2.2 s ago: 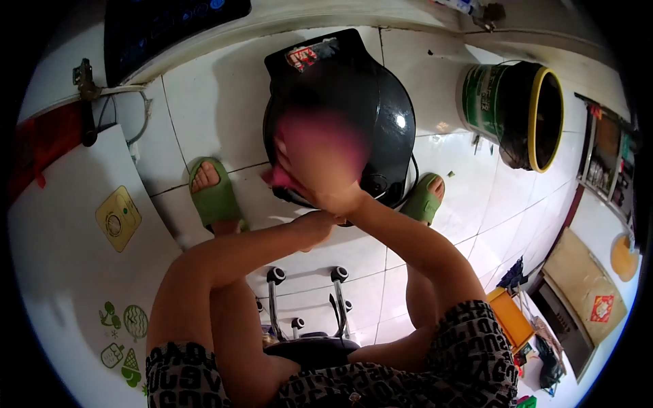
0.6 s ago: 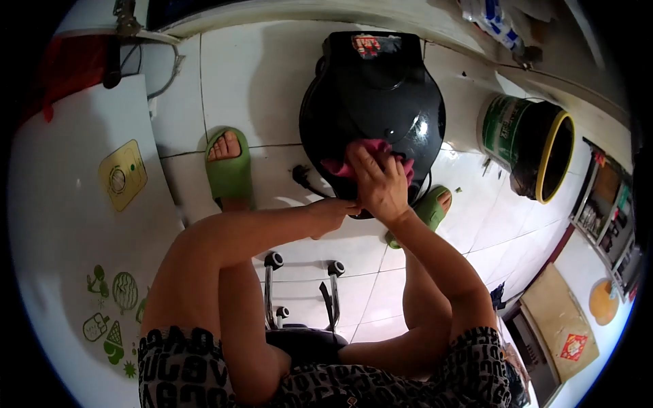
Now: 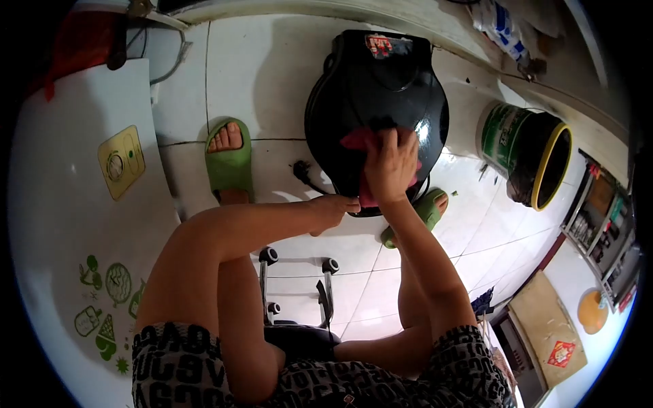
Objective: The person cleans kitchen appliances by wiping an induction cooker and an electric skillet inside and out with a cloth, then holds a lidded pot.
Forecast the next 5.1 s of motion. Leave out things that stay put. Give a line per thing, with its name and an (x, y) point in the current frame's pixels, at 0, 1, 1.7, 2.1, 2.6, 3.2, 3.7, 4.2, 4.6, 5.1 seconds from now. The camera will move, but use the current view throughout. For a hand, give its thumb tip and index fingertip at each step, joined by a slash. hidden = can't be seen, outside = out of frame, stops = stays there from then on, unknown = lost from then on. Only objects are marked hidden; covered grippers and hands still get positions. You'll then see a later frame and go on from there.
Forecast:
black electric skillet: (377, 118) (376, 110) (372, 109) (381, 110) (381, 110) (381, 110) (376, 108) (373, 112) (388, 78) outside
pink cloth: (380, 155) (351, 110) (378, 152) (449, 146) (417, 197) (437, 151) (421, 169) (429, 186) (453, 189) (429, 3)
left hand: (318, 221)/(324, 209) (318, 213)/(317, 199) (309, 212)/(312, 199) (329, 220)/(328, 217) (297, 188)/(308, 179) (297, 106)/(306, 114) (331, 134)/(314, 99) (310, 177)/(281, 103) (297, 177)/(267, 66) outside
right hand: (371, 138)/(381, 134) (318, 90)/(317, 80) (371, 167)/(375, 136) (452, 146)/(454, 144) (413, 193)/(422, 196) (460, 137)/(443, 130) (421, 165)/(412, 157) (423, 183)/(420, 166) (444, 188)/(444, 151) outside

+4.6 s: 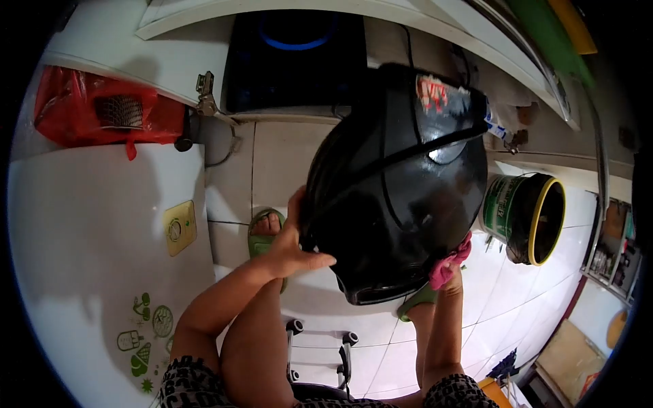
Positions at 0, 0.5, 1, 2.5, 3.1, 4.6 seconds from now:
black electric skillet: (393, 186) (320, 87) (306, 71) (297, 53) stops
pink cloth: (450, 263) (418, 125) (386, 82) (359, 71) (371, 112) outside
left hand: (331, 261)/(310, 182) (236, 105)/(248, 94) (222, 51)/(232, 60) (278, 60)/(229, 41) (306, 112)/(295, 77) outside/(545, 386)
right hand: (442, 264)/(443, 233) (414, 119)/(405, 114) (383, 67)/(382, 70) (366, 57)/(355, 60) (329, 119)/(333, 105) unknown

